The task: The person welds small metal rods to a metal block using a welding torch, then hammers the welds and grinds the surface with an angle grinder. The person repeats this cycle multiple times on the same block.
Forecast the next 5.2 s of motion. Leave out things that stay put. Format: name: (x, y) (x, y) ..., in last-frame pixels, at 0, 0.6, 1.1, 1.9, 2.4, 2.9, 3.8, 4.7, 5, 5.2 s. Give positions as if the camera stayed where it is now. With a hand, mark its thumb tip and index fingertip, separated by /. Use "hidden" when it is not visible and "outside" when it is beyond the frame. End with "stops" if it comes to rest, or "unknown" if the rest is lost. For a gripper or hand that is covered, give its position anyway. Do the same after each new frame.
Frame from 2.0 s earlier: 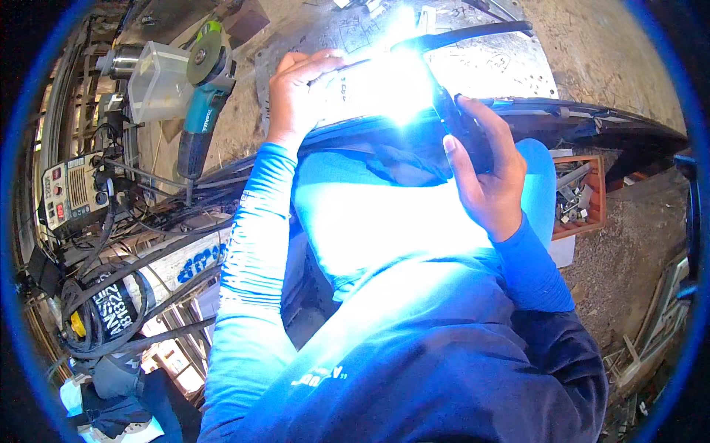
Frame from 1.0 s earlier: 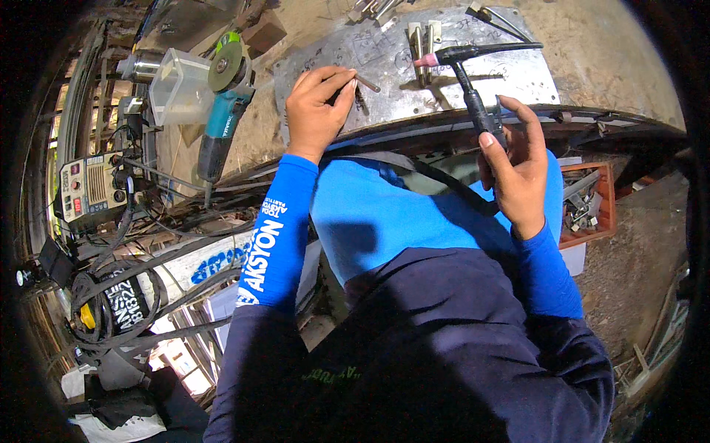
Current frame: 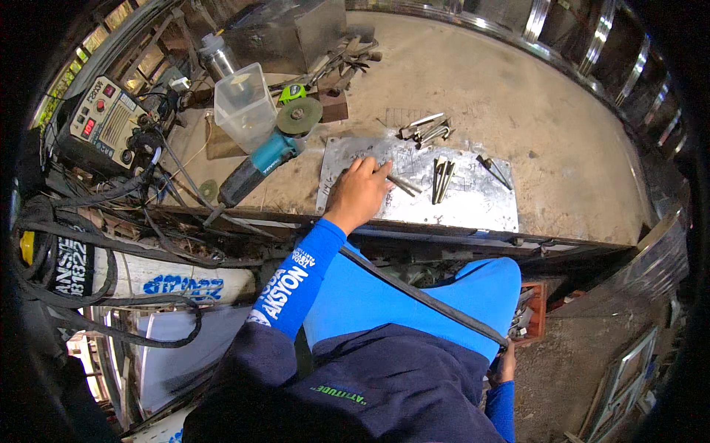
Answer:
small hooked metal rod: (402, 183) (391, 180) (405, 181) (396, 179) (393, 174) (372, 166) (370, 189) stops
ball-peen hammer: (357, 59) (357, 59) (370, 46) (432, 87) (432, 87) (432, 87) (526, 221) (444, 186) stops
rusty grooved metal block: (333, 106) (333, 106) (333, 106) (333, 106) (369, 107) (403, 188) stops
left hand: (390, 186)/(391, 169) (383, 179)/(382, 168) (394, 182)/(396, 170) (384, 179)/(384, 174) (374, 177)/(372, 173) (363, 170)/(366, 165) (362, 187)/(360, 184) stops
right hand: (514, 336)/(499, 343) (369, 102)/(376, 99) (382, 65)/(393, 70) (365, 107)/(354, 68) (383, 128)/(363, 84) (426, 162)/(430, 114) (534, 189)/(524, 181) (456, 210)/(432, 172) stops

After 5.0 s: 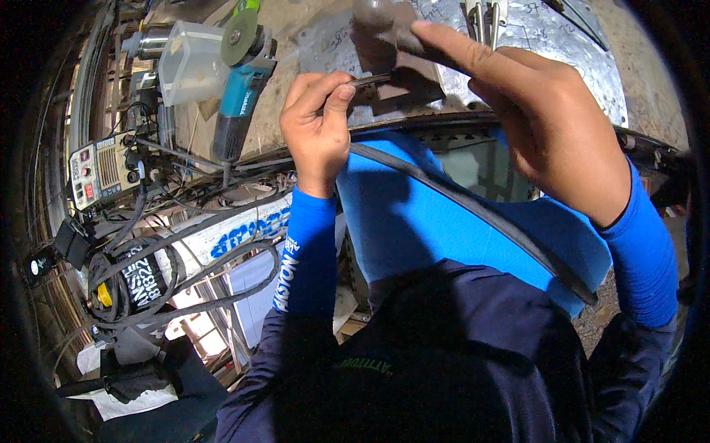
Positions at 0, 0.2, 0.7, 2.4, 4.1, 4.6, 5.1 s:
ball-peen hammer: (438, 54) (442, 58) (437, 59) (448, 66) hidden hidden hidden
left hand: (349, 84)/(347, 79) (349, 84)/(348, 79) (348, 82)/(346, 81) (350, 89)/(345, 86) (355, 93)/(360, 91) (356, 91)/(355, 80) (348, 103)/(349, 76)
right hand: (499, 89)/(420, 31) (506, 94)/(429, 36) (518, 103)/(427, 43) (505, 101)/(444, 45) unknown

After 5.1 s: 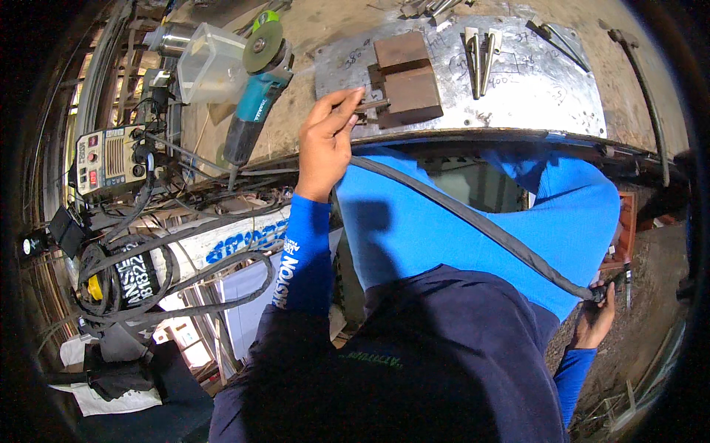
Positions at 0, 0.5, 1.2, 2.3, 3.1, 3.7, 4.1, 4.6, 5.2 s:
black TIG welding torch with pink nozzle: (610, 288) (649, 205) (569, 100) (488, 110) (484, 111) (484, 111) (492, 108) (482, 112) (487, 110)
small hooked metal rod: (372, 104) (365, 101) (388, 101) stops
left hand: (357, 116)/(361, 92) (355, 114)/(356, 105) (369, 112)/(369, 103) (370, 112)/(372, 102) stops
right hand: (612, 284)/(606, 277) (633, 239)/(630, 222) (571, 166)/(586, 139) (515, 165)/(527, 106) (516, 169)/(524, 108) (511, 170)/(517, 113) (516, 166)/(529, 110) (510, 170)/(521, 111) (515, 169)/(528, 106)

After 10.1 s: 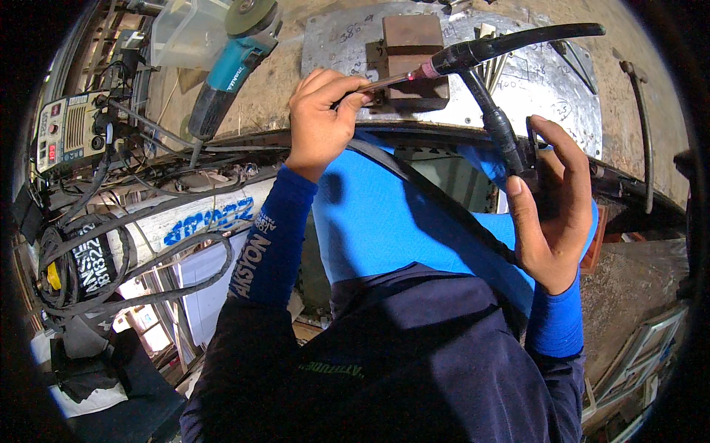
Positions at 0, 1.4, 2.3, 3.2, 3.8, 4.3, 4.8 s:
black TIG welding torch with pink nozzle: (494, 116) (565, 279) (563, 280) (562, 275) (573, 273) (574, 275) (639, 190)
small hooked metal rod: (384, 82) outside outside outside outside outside hidden
small hooked metal rod: hidden hidden outside outside (363, 64) (379, 71) (388, 64)
left hand: (359, 93)/(361, 83) outside outside outside (368, 78)/(372, 68) (374, 81)/(379, 67) (373, 84)/(380, 67)
right hand: (519, 181)/(536, 123) (571, 269)/(567, 256) (567, 266)/(562, 253) (564, 265)/(560, 252) (575, 274)/(565, 268) (579, 270)/(570, 265) (619, 227)/(643, 203)

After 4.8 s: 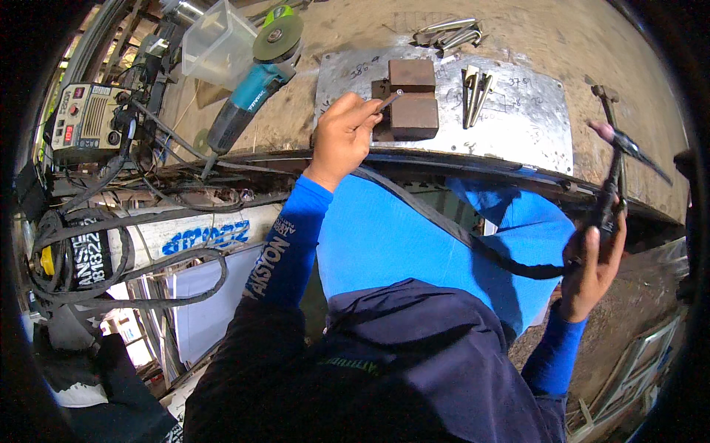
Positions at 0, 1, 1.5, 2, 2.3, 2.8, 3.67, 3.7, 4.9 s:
black TIG welding torch with pink nozzle: (608, 194) (471, 142) (468, 140) (466, 141) (467, 140) stops
right hand: (592, 229)/(613, 205) (486, 195)/(506, 150) (484, 189)/(501, 145) (481, 190)/(495, 148) (482, 188)/(498, 147) (487, 188)/(505, 142) stops

